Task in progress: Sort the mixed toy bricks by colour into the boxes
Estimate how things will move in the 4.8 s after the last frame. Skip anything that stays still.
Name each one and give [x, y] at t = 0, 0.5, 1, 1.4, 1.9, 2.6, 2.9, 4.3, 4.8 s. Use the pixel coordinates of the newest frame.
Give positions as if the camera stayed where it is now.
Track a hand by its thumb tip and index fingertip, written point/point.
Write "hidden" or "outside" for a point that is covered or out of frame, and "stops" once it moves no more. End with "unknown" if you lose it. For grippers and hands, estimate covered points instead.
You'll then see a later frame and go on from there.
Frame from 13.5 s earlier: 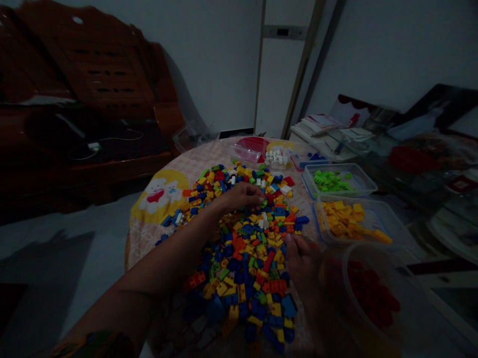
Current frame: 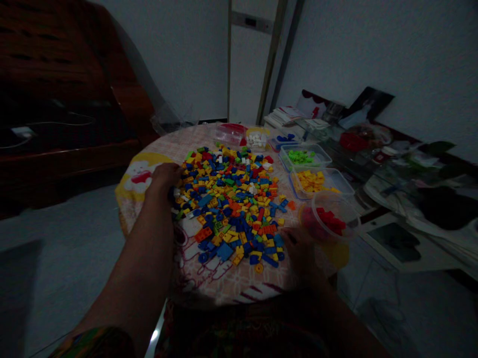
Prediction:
right hand: [283, 233]/[279, 233] [274, 224]/[270, 216] [268, 222]/[268, 219] [272, 206]/[272, 209] unknown

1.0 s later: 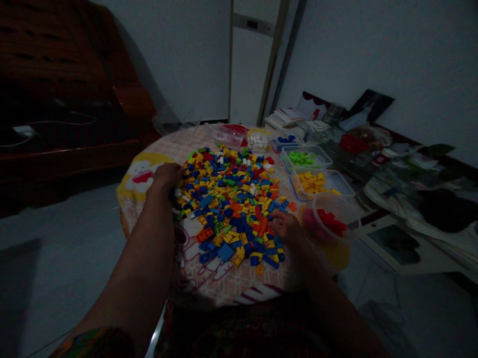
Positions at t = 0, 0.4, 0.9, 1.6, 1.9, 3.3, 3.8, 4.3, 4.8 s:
right hand: [269, 224]/[269, 221] [273, 207]/[273, 211] unknown

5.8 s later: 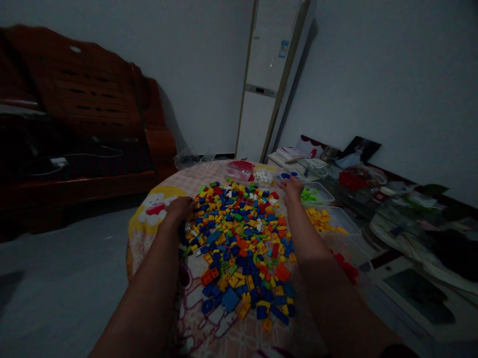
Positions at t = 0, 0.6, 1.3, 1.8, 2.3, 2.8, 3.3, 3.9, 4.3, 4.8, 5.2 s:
blue toy brick: hidden hidden [277, 224] [272, 221] [281, 177] hidden hidden hidden hidden hidden hidden
blue toy brick: hidden hidden hidden hidden hidden hidden hidden [260, 257] [267, 241] [269, 217] hidden
right hand: [281, 176]/[282, 173] [286, 217]/[284, 218] [276, 228]/[275, 230] [272, 218]/[273, 221] [282, 174]/[285, 170] [262, 236]/[259, 236] [267, 246]/[263, 247] [261, 263]/[258, 260] [263, 240]/[267, 242] [270, 209]/[274, 210] [284, 180]/[288, 178]

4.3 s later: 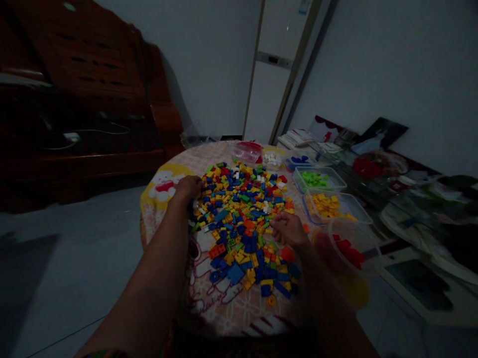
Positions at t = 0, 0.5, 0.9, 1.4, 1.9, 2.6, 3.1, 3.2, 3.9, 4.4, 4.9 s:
blue toy brick: [273, 223] [275, 201] hidden hidden hidden hidden hidden hidden hidden hidden hidden
blue toy brick: hidden hidden hidden hidden [246, 222] [258, 214] [296, 163] [295, 162] hidden hidden hidden
right hand: [269, 222]/[273, 225] [278, 192]/[281, 194] [294, 163]/[298, 161] [277, 212]/[275, 212] [246, 229]/[243, 226] [262, 216]/[261, 213] [297, 160]/[301, 161] [297, 160]/[303, 160] [243, 238]/[241, 237] [261, 228]/[255, 224] [238, 237]/[238, 234]

